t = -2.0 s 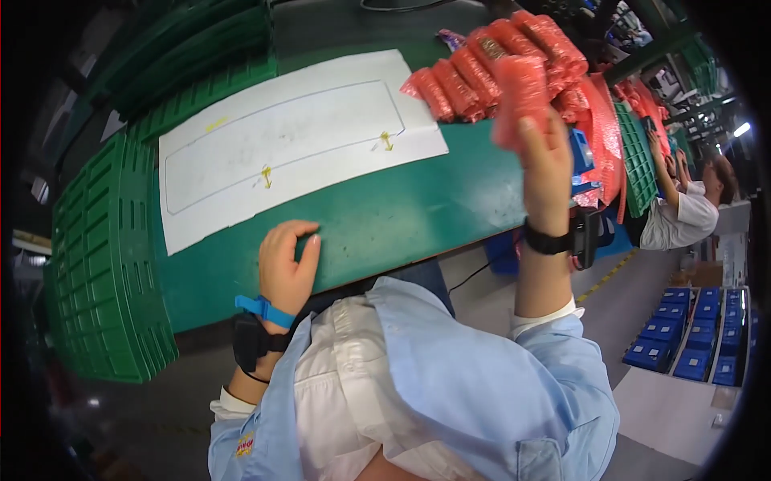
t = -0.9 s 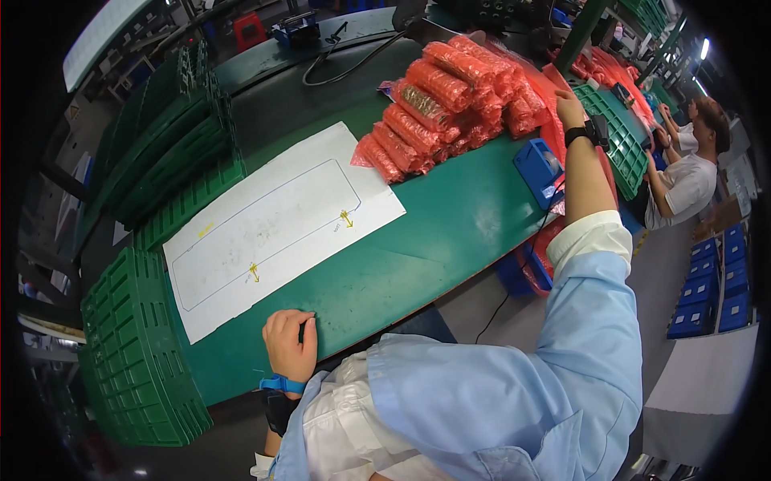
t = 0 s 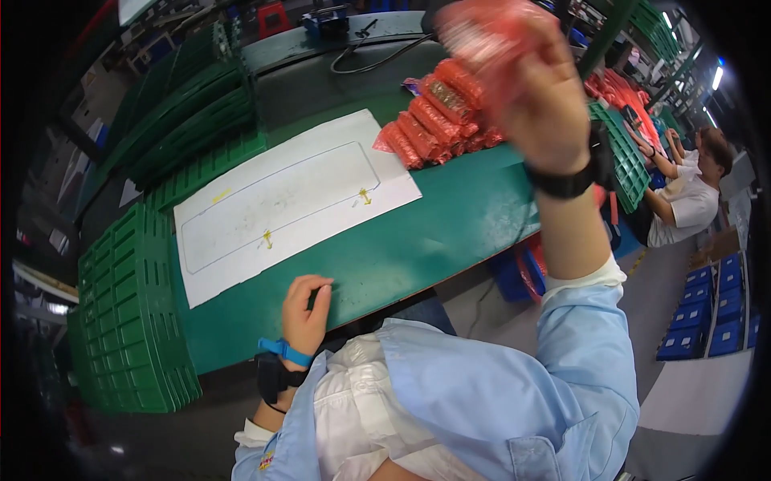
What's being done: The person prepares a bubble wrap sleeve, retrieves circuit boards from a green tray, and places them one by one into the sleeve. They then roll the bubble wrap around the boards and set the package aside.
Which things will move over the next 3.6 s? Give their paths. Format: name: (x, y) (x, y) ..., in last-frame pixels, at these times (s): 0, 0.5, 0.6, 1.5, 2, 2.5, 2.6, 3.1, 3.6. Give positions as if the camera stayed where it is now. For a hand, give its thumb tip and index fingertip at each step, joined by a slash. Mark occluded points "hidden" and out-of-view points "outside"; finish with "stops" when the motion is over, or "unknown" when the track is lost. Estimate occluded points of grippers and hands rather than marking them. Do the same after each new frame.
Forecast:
pink bubble wrap sleeve: (488, 48) (287, 234) (291, 234) (324, 254) (317, 264) (326, 283) (326, 281) (323, 276) (328, 273)
left hand: (328, 290)/(325, 283) (249, 262)/(267, 234) (253, 250)/(264, 225) (350, 335)/(341, 312) (306, 312)/(295, 289) (354, 313)/(347, 283) (346, 315)/(337, 291) (84, 364)/(81, 356) (92, 307)/(92, 300)
right hand: (529, 62)/(516, 20) (379, 339)/(367, 341) (389, 338)/(379, 340) (423, 317)/(421, 315) (339, 329)/(315, 295) (343, 293)/(327, 273) (333, 286)/(317, 266) (337, 286)/(323, 265) (343, 287)/(329, 267)

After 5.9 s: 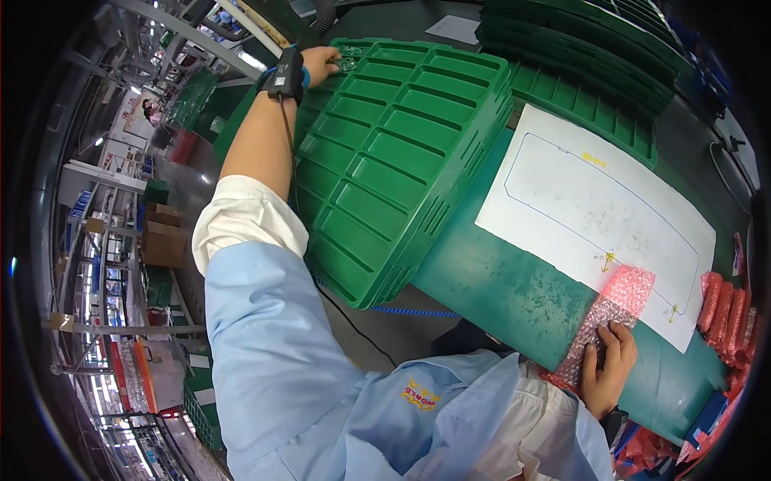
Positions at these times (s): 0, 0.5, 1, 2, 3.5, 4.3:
bunch of green circuit boards: (347, 59) (345, 57) (340, 40) (344, 18) (578, 205) (578, 205)
green plastic compartment tray: (379, 156) (379, 156) (379, 156) (379, 156) (334, 123) (237, 151)
left hand: (332, 70)/(334, 57) (340, 69)/(343, 51) (337, 54)/(341, 34) (354, 27)/(354, 18) (275, 212)/(282, 224) (183, 265)/(189, 252)

